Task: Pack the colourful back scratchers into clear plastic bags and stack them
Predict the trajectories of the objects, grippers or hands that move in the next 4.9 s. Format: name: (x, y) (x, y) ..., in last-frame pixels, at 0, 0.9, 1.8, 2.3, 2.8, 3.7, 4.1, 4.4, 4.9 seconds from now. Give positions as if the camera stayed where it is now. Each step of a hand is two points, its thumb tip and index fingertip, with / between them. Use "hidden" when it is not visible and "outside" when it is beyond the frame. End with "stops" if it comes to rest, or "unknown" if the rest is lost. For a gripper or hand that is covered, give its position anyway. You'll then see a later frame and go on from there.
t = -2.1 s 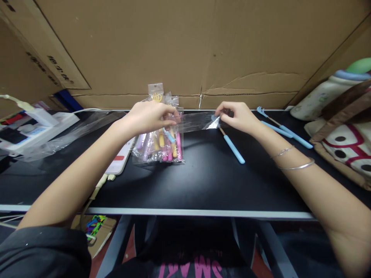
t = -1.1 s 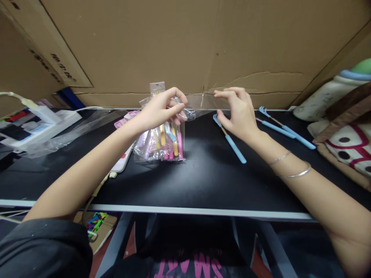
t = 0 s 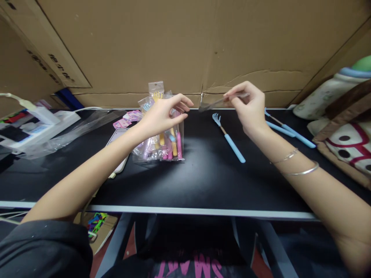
clear plastic bag: (208, 105) (199, 116) (201, 123) (203, 121) (200, 126) (202, 127) (201, 126) (200, 127) (198, 129)
blue back scratcher: (228, 138) (228, 138) (228, 138) (228, 138) (228, 138) (228, 140) (239, 124) (248, 96) (236, 135)
left hand: (187, 116)/(191, 107) (179, 121)/(181, 113) (192, 138)/(197, 117) (188, 131)/(193, 116) (197, 137)/(197, 121) (191, 134)/(194, 122) (190, 132)/(191, 121) (190, 134)/(191, 122) (187, 134)/(189, 122)
right hand: (225, 93)/(227, 95) (221, 102)/(227, 98) (214, 115)/(219, 101) (208, 117)/(211, 106) (203, 125)/(208, 120) (219, 136)/(228, 134) (232, 122)/(233, 122) (246, 97)/(248, 97) (236, 139)/(235, 138)

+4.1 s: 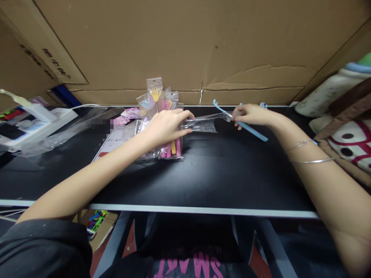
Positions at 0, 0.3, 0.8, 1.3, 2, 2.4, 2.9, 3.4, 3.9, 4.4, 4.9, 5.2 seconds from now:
clear plastic bag: (201, 124) (199, 125) (198, 127) (198, 127) (200, 127) (198, 125) (202, 126) (201, 129) (203, 129) (206, 131) (202, 129) (203, 129)
blue back scratcher: (239, 122) (250, 92) (237, 133) (224, 129) (214, 125) (212, 121) (211, 118) (210, 124) (211, 122) (214, 123) (211, 122) (211, 122)
left hand: (189, 130)/(190, 119) (189, 131)/(191, 120) (186, 132)/(188, 119) (188, 133)/(190, 121) (196, 135)/(193, 122) (190, 111)/(194, 119) (189, 124)/(192, 115) (189, 126)/(193, 117) (190, 125)/(193, 119) (190, 121)/(193, 121) (189, 122)/(193, 119) (191, 125)/(193, 119)
right hand: (233, 119)/(233, 119) (247, 94)/(249, 93) (236, 137)/(235, 136) (224, 134)/(225, 131) (214, 130)/(216, 127) (212, 126)/(216, 122) (210, 121)/(213, 119) (214, 130)/(219, 124) (217, 126)/(221, 124) (222, 127)/(225, 123) (217, 126)/(221, 124) (216, 127)/(219, 125)

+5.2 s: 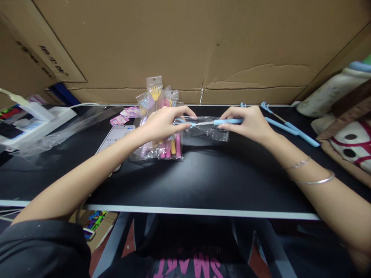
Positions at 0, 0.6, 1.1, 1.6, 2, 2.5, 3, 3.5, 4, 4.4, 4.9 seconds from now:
clear plastic bag: (203, 129) (203, 130) (209, 132) (210, 128) (208, 136) (206, 135) (209, 133) (208, 136) (211, 131) (212, 133) (215, 128)
blue back scratcher: (212, 122) (208, 126) (205, 128) (210, 123) (211, 131) (214, 132) (211, 132) (211, 131) (211, 127) (204, 131) (205, 129)
left hand: (191, 125)/(193, 119) (193, 130)/(196, 123) (194, 130)/(194, 125) (189, 126)/(189, 122) (190, 131)/(191, 126) (179, 130)/(176, 129) (180, 130)/(177, 127) (177, 129)/(176, 127) (179, 127)/(177, 125) (180, 129)/(181, 128) (178, 124)/(177, 123)
right hand: (217, 127)/(220, 125) (213, 130)/(216, 126) (214, 130)/(214, 126) (219, 126)/(221, 121) (224, 136)/(222, 131) (226, 136)/(227, 132) (223, 136)/(231, 132) (224, 137)/(229, 130) (229, 129)/(239, 121) (221, 131)/(224, 126) (223, 129)/(228, 129)

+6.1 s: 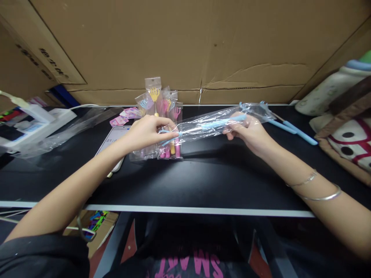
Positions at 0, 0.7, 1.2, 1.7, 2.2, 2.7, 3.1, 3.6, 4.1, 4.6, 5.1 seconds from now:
clear plastic bag: (217, 124) (213, 119) (211, 120) (214, 112) (252, 91) (204, 138) (201, 138) (201, 138) (202, 139) (204, 138) (205, 138)
blue back scratcher: (205, 127) (202, 125) (201, 124) (204, 118) (234, 99) (204, 135) (200, 137) (201, 136) (202, 137) (204, 137) (206, 137)
left hand: (179, 134)/(174, 135) (179, 135)/(171, 136) (179, 137)/(171, 136) (179, 129)/(172, 128) (200, 107)/(199, 102) (198, 123)/(200, 115) (192, 143)/(196, 138) (191, 160)/(193, 153) (196, 168)/(193, 158) (196, 166)/(199, 156) (196, 167)/(203, 158)
right hand: (226, 122)/(230, 127) (232, 110)/(230, 122) (231, 112)/(229, 121) (245, 102)/(231, 112) (279, 91)/(261, 87) (206, 153)/(205, 145) (204, 156)/(204, 150) (208, 158)/(207, 156) (210, 164)/(208, 160) (213, 161)/(211, 155) (215, 162)/(209, 156)

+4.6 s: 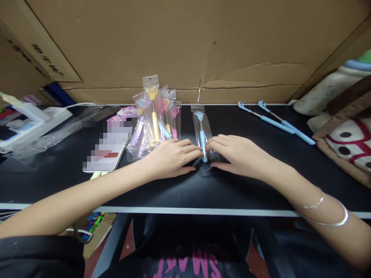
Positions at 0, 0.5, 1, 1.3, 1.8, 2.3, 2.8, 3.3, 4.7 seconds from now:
left hand: (194, 166)/(198, 156) (195, 166)/(201, 158) (198, 169)/(199, 156) (206, 171)/(201, 157) (201, 154)/(196, 155) (197, 152)/(200, 146) (199, 153)/(197, 148) (198, 154)/(192, 152) (196, 170)/(199, 155)
right hand: (212, 161)/(210, 155) (213, 162)/(208, 156) (214, 163)/(215, 158) (216, 160)/(216, 160) (210, 156)/(209, 158) (205, 153)/(209, 148) (207, 151)/(208, 150) (211, 152)/(210, 154) (222, 166)/(206, 157)

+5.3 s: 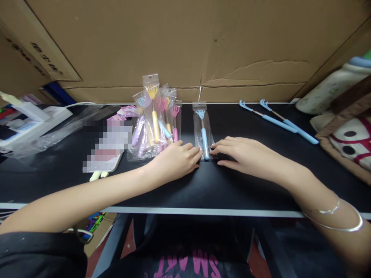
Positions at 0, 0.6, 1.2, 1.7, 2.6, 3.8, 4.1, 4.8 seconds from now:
left hand: (198, 164)/(198, 155) (195, 159)/(198, 154) (198, 160)/(196, 153) (200, 155)/(200, 147) (206, 153)/(201, 149) (204, 163)/(199, 150) (201, 159)/(200, 154) (198, 157)/(197, 157)
right hand: (218, 161)/(211, 156) (215, 155)/(216, 152) (211, 151)/(217, 152) (212, 151)/(220, 156) (214, 144)/(217, 145) (210, 152)/(204, 152) (211, 151)/(204, 152) (213, 151)/(207, 153)

